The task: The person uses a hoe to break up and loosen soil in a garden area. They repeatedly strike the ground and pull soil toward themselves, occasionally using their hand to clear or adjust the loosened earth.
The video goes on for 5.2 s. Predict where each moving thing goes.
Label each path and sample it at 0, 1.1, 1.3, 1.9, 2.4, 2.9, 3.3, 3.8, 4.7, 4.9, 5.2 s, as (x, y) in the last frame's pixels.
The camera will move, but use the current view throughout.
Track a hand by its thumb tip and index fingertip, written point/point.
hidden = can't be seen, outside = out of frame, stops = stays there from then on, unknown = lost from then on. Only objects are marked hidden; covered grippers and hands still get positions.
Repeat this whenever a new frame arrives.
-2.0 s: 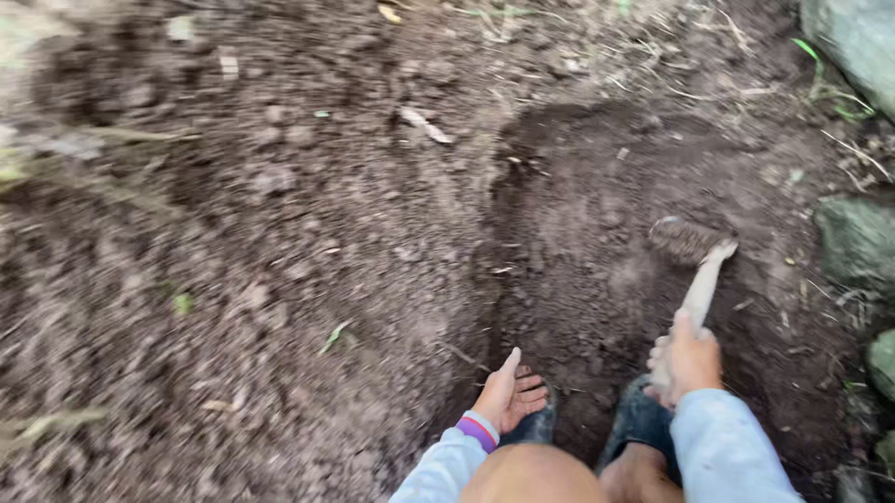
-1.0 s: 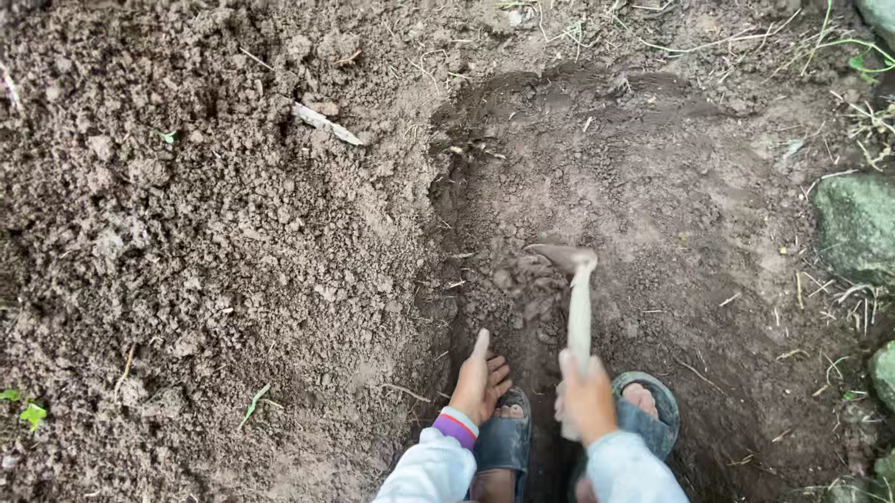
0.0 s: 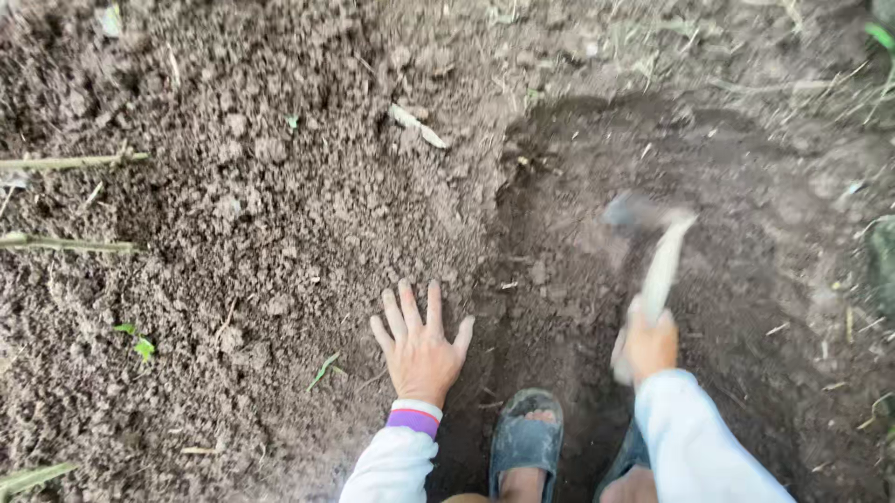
small hand hoe with wooden handle: (661, 268) (587, 329) (612, 262) (672, 257) (699, 272) (649, 387) (686, 376) (717, 318) (711, 259) (703, 290) (722, 285)
right hand: (631, 304)/(632, 320) (582, 351)/(598, 368) (591, 319)/(595, 343) (643, 292)/(653, 308) (640, 316)/(649, 331) (620, 400)/(612, 417) (644, 392)/(640, 412) (687, 350)/(694, 373) (670, 316)/(686, 333) (671, 328)/(682, 348) (678, 335)/(696, 355)

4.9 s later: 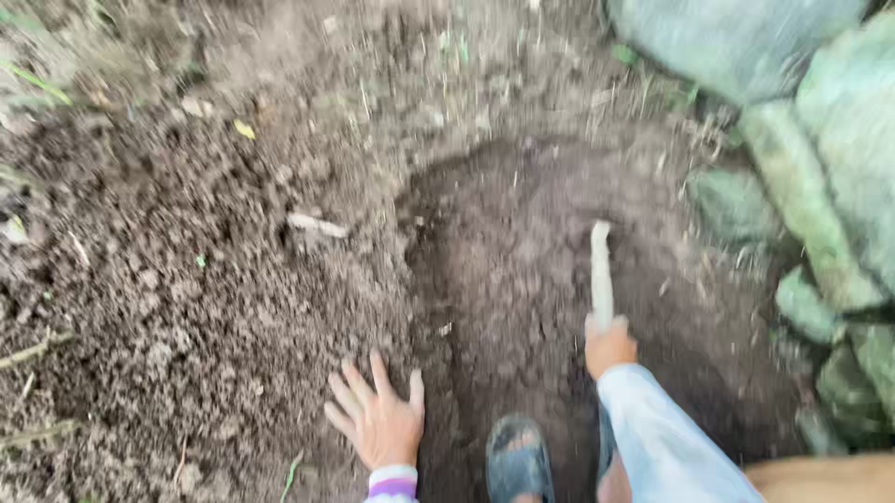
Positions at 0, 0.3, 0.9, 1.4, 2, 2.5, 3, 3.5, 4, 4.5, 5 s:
small hand hoe with wooden handle: (601, 277) (611, 267) (567, 221) (586, 233) (582, 205) (561, 245) (578, 227) (506, 352) (568, 305) (523, 343) (540, 369)
left hand: (416, 378)/(372, 357) (416, 378)/(370, 356) (415, 382)/(371, 361) (413, 386)/(370, 365) (409, 384)/(363, 363) (409, 387)/(364, 367) (408, 392)/(362, 371) (408, 388)/(361, 367) (434, 405)/(394, 381) (442, 379)/(477, 403) (457, 350)/(484, 332)
right hand: (591, 317)/(608, 330) (597, 321)/(619, 331) (575, 274)/(595, 282) (583, 288)/(607, 296) (564, 264)/(566, 277) (562, 273)/(556, 296) (552, 279)/(543, 298) (517, 368)/(521, 398) (572, 339)/(566, 358) (526, 369)/(526, 387) (554, 407)/(559, 426)

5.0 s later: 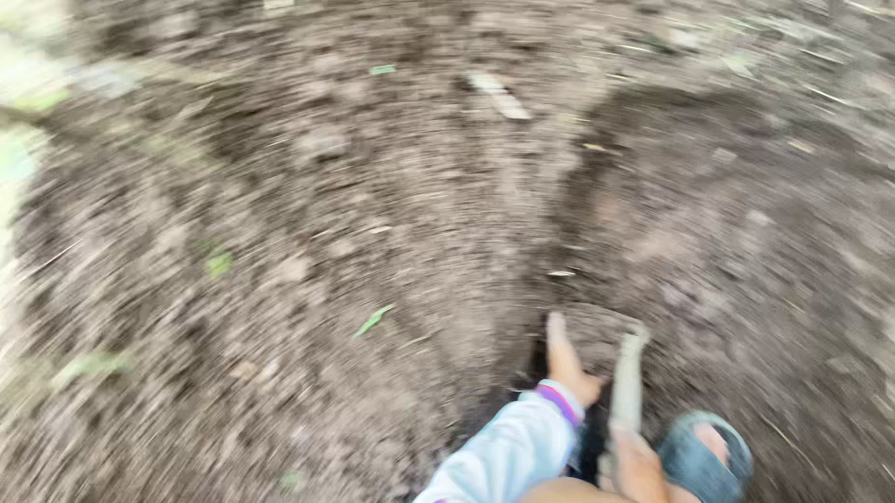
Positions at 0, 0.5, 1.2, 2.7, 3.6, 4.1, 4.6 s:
small hand hoe with wooden handle: (626, 384) (469, 229) (781, 199) (677, 346) (678, 358) outside (479, 317)
left hand: (556, 319)/(591, 316) (193, 328)/(246, 225) (487, 377)/(526, 374) (546, 362)/(561, 392) (575, 302)/(625, 284) outside (309, 414)/(381, 354)
right hand: (623, 429)/(616, 449) (534, 308)/(545, 313) (746, 367)/(740, 359) (658, 384)/(648, 395) (683, 409)/(671, 420) outside (556, 435)/(576, 384)

